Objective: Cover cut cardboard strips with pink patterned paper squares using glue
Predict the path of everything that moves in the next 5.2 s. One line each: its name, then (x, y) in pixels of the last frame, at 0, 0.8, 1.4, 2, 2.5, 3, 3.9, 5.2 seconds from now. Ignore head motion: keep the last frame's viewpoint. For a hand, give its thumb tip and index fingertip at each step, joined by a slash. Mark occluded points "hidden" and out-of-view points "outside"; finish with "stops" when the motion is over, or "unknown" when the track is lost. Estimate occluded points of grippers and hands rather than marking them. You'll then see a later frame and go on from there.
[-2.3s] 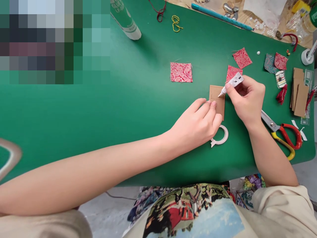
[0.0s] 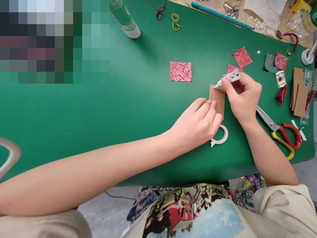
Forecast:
small white glue tube: (229, 79) (224, 83) (223, 86) (227, 84) (246, 74) (239, 80) (229, 88) hidden
tiny white glue cap: hidden hidden hidden hidden (216, 98) (214, 92) (212, 88) hidden
pink patterned square: hidden hidden hidden hidden (240, 103) (240, 103) (240, 103) (245, 88)
left hand: (217, 116)/(214, 117) (217, 116)/(215, 115) (216, 117)/(216, 114) (216, 115)/(214, 116) (215, 100)/(209, 103) (211, 93)/(207, 97) (213, 89)/(212, 91) (216, 82)/(217, 73)
right hand: (221, 78)/(220, 80) (215, 83)/(216, 86) (213, 87)/(215, 91) (217, 83)/(220, 88) (239, 70)/(241, 68) (229, 73)/(234, 76) (212, 96)/(220, 89) (244, 77)/(253, 78)

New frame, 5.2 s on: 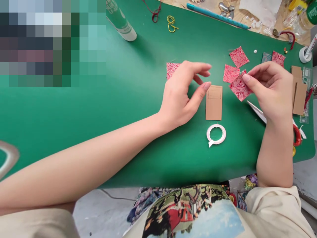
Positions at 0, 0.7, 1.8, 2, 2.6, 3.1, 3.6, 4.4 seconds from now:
pink patterned square: (241, 87) (220, 87) (217, 95) (216, 93) stops
left hand: (211, 82)/(213, 72) (217, 84)/(210, 74) (207, 93)/(211, 97) (206, 92)/(210, 97) (205, 90)/(211, 93) (205, 91)/(210, 94) (203, 90)/(209, 95) (201, 91)/(211, 94)
right hand: (240, 76)/(249, 77) (215, 83)/(229, 78) (225, 97)/(215, 97) (226, 95)/(216, 97) stops

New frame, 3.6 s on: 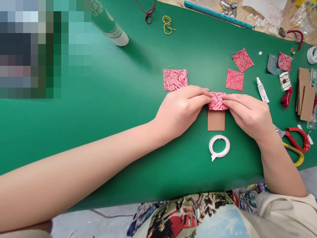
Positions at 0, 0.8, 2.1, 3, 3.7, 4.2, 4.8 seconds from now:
left hand: (205, 99)/(211, 103) (203, 100)/(213, 102) (203, 111)/(219, 103) (205, 112)/(220, 104) (204, 109)/(217, 106) (204, 106)/(216, 105) (204, 106)/(216, 104)
right hand: (228, 102)/(219, 104) (228, 102)/(218, 104) (227, 105)/(219, 105) (232, 108)/(216, 99) (230, 118)/(212, 102) (229, 116)/(213, 105) (230, 115)/(213, 101)

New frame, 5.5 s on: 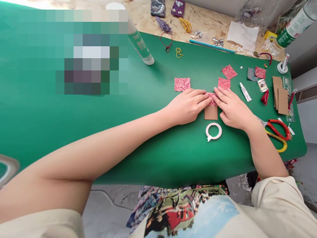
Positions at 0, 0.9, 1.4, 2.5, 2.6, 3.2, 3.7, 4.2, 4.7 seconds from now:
white tape roll: (213, 132) (213, 132) (213, 132) (226, 111) (225, 101) (214, 97) (215, 98) (219, 99) (221, 100)
left hand: (202, 106)/(210, 100) (202, 113)/(210, 99) (202, 112)/(211, 99) (205, 115)/(206, 118) (208, 118)/(207, 121) (208, 118)/(208, 121) (208, 118)/(208, 121) stops
right hand: (221, 110)/(209, 97) (203, 123)/(209, 95) (206, 122)/(208, 101) (223, 118)/(217, 108) (223, 108)/(218, 95) (213, 103)/(212, 87) (214, 103)/(212, 87) (216, 104)/(215, 87) (219, 104)/(219, 90)

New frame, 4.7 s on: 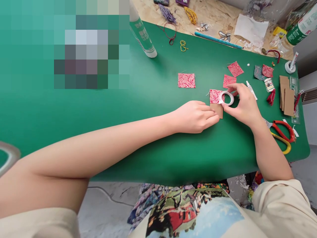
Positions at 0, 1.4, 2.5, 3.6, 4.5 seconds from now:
white tape roll: (226, 99) (219, 96) (220, 138) stops
left hand: (215, 117)/(210, 121) (214, 118)/(212, 121) (206, 112)/(211, 116) stops
right hand: (224, 103)/(225, 88) (217, 102)/(218, 90) (232, 141)/(226, 131) (291, 122)/(300, 122) (290, 121)/(301, 113)

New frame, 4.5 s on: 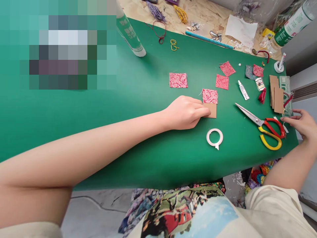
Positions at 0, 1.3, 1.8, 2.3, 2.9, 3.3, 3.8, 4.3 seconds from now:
clear plastic ruler: (287, 97) hidden hidden (248, 67) (218, 96) (217, 96) (215, 96) (214, 97)
left hand: (198, 111)/(202, 117) (199, 112)/(203, 117) (199, 112)/(204, 117) (201, 115)/(208, 116) (199, 99)/(206, 93) (204, 101)/(207, 94) (204, 100)/(206, 98) (203, 98)/(207, 95)

